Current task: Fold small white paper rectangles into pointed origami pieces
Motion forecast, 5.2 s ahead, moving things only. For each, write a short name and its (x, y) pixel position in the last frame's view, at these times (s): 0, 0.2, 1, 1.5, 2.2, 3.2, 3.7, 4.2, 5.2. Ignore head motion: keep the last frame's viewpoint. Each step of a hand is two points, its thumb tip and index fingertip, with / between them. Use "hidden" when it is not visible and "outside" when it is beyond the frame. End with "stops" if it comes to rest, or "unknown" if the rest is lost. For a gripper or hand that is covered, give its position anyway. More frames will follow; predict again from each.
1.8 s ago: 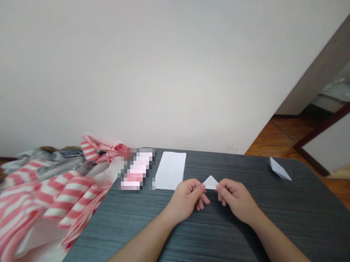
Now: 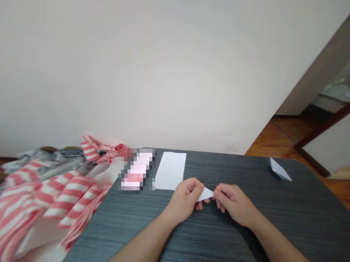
white origami paper boat: (206, 194) (206, 194) (209, 185) (210, 188) (211, 195) (210, 193) stops
left hand: (206, 185)/(205, 194) (206, 185)/(205, 194) (207, 187)/(206, 195) (206, 186)/(206, 188) (211, 192)/(209, 192) (214, 199)/(215, 197) (209, 191)/(214, 182) (206, 187)/(211, 184) (209, 193)/(208, 182)
right hand: (213, 193)/(216, 204) (214, 193)/(216, 203) (218, 186)/(221, 196) (219, 187)/(224, 196) (213, 192)/(212, 192) (212, 194)/(210, 191) (214, 189)/(207, 187) (216, 188)/(207, 186) (213, 192)/(216, 202)

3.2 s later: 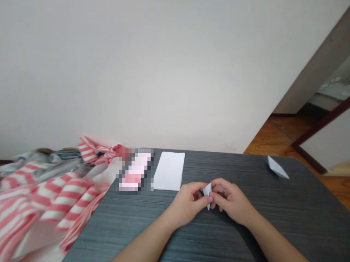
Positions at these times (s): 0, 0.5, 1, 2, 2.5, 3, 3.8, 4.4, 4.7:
white origami paper boat: (208, 193) (208, 192) (208, 191) (207, 191) (207, 190) (208, 187) (208, 196) (209, 201) (209, 204)
left hand: (212, 199)/(214, 197) (208, 192)/(212, 183) (205, 187)/(210, 184) (208, 193)/(206, 182) (209, 194)/(208, 196) (210, 196)/(209, 194) (209, 192)/(209, 201) stops
right hand: (210, 194)/(208, 191) (213, 189)/(205, 187) (214, 188)/(206, 186) (211, 192)/(215, 201) (212, 190)/(215, 200) (213, 191)/(216, 202) stops

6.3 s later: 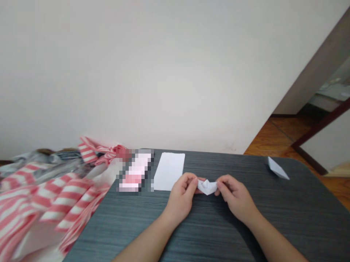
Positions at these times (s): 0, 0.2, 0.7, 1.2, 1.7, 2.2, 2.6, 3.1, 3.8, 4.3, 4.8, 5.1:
left hand: (198, 179)/(200, 182) (199, 181)/(200, 183) (198, 180)/(199, 182) (195, 177)/(194, 178) (205, 185)/(205, 183) (205, 185)/(205, 186) (208, 190)/(208, 187) (209, 190)/(209, 199) (208, 188)/(205, 190) (209, 194)/(208, 203) stops
right hand: (218, 183)/(217, 188) (216, 188)/(213, 184) (215, 186)/(213, 188) (218, 183)/(216, 188) (218, 185)/(217, 191) (212, 190)/(213, 190) (213, 190)/(214, 195) (211, 193)/(213, 198) (212, 189)/(211, 193) (210, 191)/(210, 197) (211, 191)/(211, 196) (211, 189)/(211, 195)

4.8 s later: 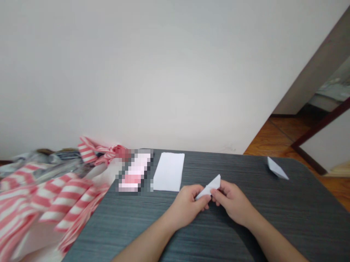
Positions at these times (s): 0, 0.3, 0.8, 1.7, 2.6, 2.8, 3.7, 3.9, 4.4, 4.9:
left hand: (210, 196)/(209, 205) (209, 196)/(208, 206) (209, 197)/(207, 207) (209, 192)/(207, 203) (210, 196)/(208, 206) (209, 192)/(208, 203) (208, 191)/(210, 194) stops
right hand: (211, 192)/(211, 197) (212, 190)/(211, 196) (214, 185)/(216, 195) (217, 182)/(218, 191) (213, 188)/(216, 199) (211, 190)/(215, 201) (210, 194)/(211, 196) stops

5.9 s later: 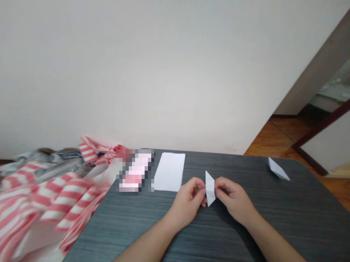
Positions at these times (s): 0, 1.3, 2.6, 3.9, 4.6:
left hand: (207, 190)/(205, 190) (209, 192)/(211, 193) (208, 196)/(212, 192) (210, 196)/(211, 193) (207, 193)/(210, 191)

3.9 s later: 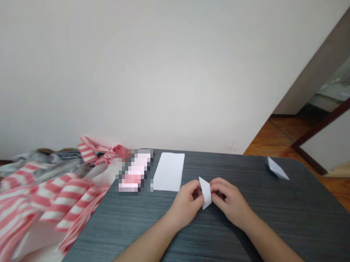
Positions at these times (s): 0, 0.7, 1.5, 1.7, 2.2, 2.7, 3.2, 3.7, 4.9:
white origami paper boat: (206, 193) (208, 189) (206, 186) (208, 188) (209, 186) (205, 188) (247, 158) (280, 165) (273, 171)
left hand: (209, 196)/(211, 193) (207, 193)/(209, 191) (205, 187)/(205, 189) (205, 188)/(205, 190) (202, 186)/(205, 187) (197, 184)/(201, 184) (214, 178)/(210, 172) (217, 182)/(212, 176) (191, 182)/(193, 176)
right hand: (212, 195)/(209, 199) (214, 191)/(211, 195) (217, 187)/(215, 187) (221, 182)/(216, 179) (217, 187)/(215, 188) (218, 190)/(213, 189) (255, 167)/(251, 169) (289, 172)/(286, 175) (236, 178)/(235, 168)

